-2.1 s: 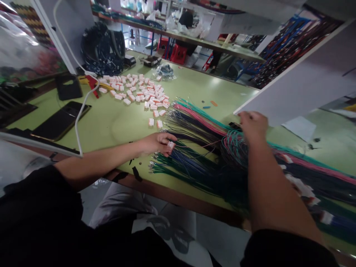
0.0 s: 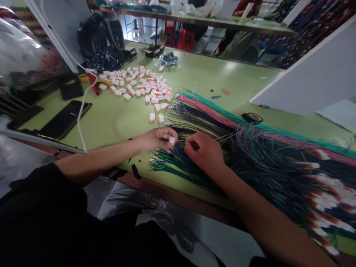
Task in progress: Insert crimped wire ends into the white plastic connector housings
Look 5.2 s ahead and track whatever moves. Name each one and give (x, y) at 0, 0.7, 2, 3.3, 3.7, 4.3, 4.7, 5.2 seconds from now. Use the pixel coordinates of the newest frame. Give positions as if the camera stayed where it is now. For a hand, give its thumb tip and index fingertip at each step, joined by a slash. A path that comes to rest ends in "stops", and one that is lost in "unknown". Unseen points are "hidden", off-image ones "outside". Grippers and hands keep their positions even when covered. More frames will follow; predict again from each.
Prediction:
white plastic connector housing: (172, 140) (173, 144) (290, 133) (276, 126) (267, 125) (267, 122) (285, 127) (291, 131)
black tape roll: (252, 118) (252, 118) (252, 118) (252, 118) (254, 116) (302, 143) (265, 151) (264, 151)
left hand: (174, 147)/(176, 139) (174, 150)/(176, 143) (266, 159)/(271, 157) (251, 141)/(250, 137) (247, 139)/(244, 135) (252, 139)/(248, 133) (260, 145)/(261, 140) (261, 147)/(261, 141)
right hand: (188, 142)/(188, 148) (181, 144)/(180, 149) (278, 139)/(290, 131) (265, 132)/(273, 127) (259, 116)/(257, 119) (316, 140)/(298, 149) (275, 155)/(261, 156) (275, 156)/(261, 157)

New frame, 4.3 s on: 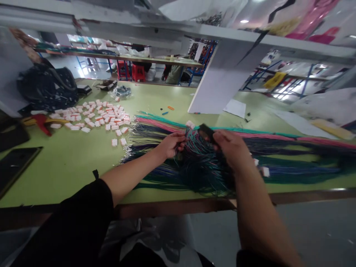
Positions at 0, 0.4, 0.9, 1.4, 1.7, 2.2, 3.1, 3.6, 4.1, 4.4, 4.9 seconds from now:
white plastic connector housing: (190, 125) (198, 126) (200, 128) (203, 130) (203, 133) (211, 134) (198, 131) (194, 125) hidden hidden hidden
black tape roll: (207, 133) (196, 144) (196, 144) (198, 141) (200, 131) (197, 146) (193, 141) (219, 145) (255, 150) (243, 153) hidden
left hand: (188, 138)/(184, 135) (192, 140)/(191, 137) (192, 142)/(190, 138) (194, 137)/(190, 140) (199, 140)/(191, 136) (197, 145)/(194, 140) (190, 139)/(190, 142) (190, 134)/(187, 140) (220, 151)/(220, 152) (218, 175)/(215, 156) (178, 158)/(179, 139)
right hand: (210, 130)/(208, 137) (200, 145)/(196, 148) (200, 146)/(197, 148) (196, 143)/(193, 138) (198, 139)/(192, 144) (203, 137)/(199, 136) (192, 140)/(189, 142) (197, 140)/(196, 137) (237, 141)/(238, 148) (231, 147)/(239, 152) (193, 115)/(191, 112)

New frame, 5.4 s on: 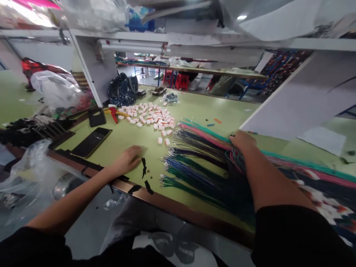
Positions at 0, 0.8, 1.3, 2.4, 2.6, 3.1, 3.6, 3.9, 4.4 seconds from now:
white plastic connector housing: (160, 140) (158, 140) (176, 157) (179, 164) (178, 165) (165, 180) (171, 166) (175, 164) (175, 162)
dark green crimped wire: hidden (178, 178) (186, 163) (182, 168) (181, 168) hidden hidden hidden hidden
blue crimped wire: hidden hidden hidden hidden hidden (182, 172) (179, 163) (182, 166) (182, 169)
left hand: (140, 156)/(145, 150) (158, 144)/(160, 141) (179, 151)/(180, 155) (183, 162)/(182, 161) (182, 160)/(181, 161) (173, 183)/(174, 184) (175, 174)/(177, 170) (179, 168)/(180, 163) (179, 168)/(180, 161)

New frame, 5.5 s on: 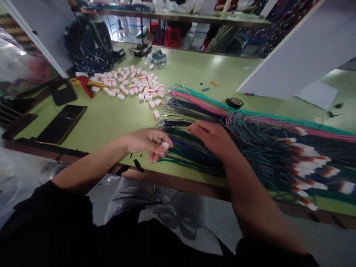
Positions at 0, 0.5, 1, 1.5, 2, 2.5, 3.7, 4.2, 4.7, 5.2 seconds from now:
white plastic connector housing: (165, 146) (165, 151) (166, 141) (167, 138) (168, 137) (170, 141) (168, 135) stops
black crimped wire: (187, 130) (194, 131) (191, 138) (178, 141) (178, 144) (175, 143) hidden hidden hidden hidden
left hand: (171, 153)/(171, 148) (169, 158)/(170, 153) (170, 146)/(174, 140) (173, 145)/(174, 139) (173, 145)/(173, 137) (172, 147)/(174, 140) (172, 142)/(172, 134) (175, 142)/(173, 136) (177, 141)/(174, 137) (178, 143)/(174, 138)
right hand: (187, 132)/(183, 136) (194, 134)/(190, 134) (194, 137)/(193, 141) (181, 143)/(181, 147) (181, 144)/(181, 149) (177, 145)/(177, 151) (179, 135)/(176, 137) (179, 138)/(178, 141) (176, 138)/(175, 143) (175, 139)/(174, 145)

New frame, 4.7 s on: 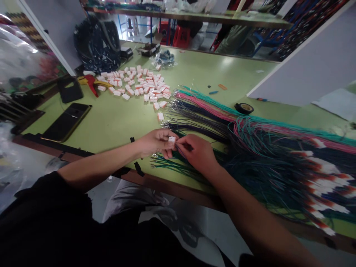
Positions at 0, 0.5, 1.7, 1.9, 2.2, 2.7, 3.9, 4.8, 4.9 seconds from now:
dark crimped wire: hidden hidden (203, 118) (181, 133) (179, 135) (179, 138) (179, 138) hidden hidden
pink crimped wire: hidden hidden hidden hidden hidden hidden hidden (214, 110) (223, 108)
left hand: (180, 147)/(177, 141) (181, 148)/(176, 142) (175, 148)/(177, 141) (174, 143)/(176, 135) (174, 143)/(176, 134) (176, 142)/(176, 135) (176, 143)/(177, 137) (176, 142)/(179, 135) (176, 141)/(179, 134)
right hand: (178, 143)/(177, 148) (177, 143)/(176, 149) (203, 121)/(201, 118) (185, 134)/(181, 135) (184, 136)/(180, 140) (183, 137)/(181, 141) (180, 140)/(179, 144) (217, 112)/(213, 113) (225, 107)/(221, 106)

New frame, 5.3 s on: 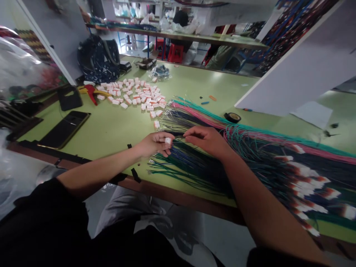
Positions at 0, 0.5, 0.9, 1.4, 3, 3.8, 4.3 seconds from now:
pink crimped wire: (183, 136) (179, 141) (179, 143) (174, 145) hidden hidden hidden
teal crimped wire: hidden hidden hidden hidden (219, 114) (182, 138) (179, 141)
right hand: (185, 137)/(183, 137) (182, 141)/(180, 145) (182, 143)/(181, 148) (176, 144)/(174, 149) (221, 109)/(218, 107) (184, 138)/(179, 141) (182, 141)/(181, 146)

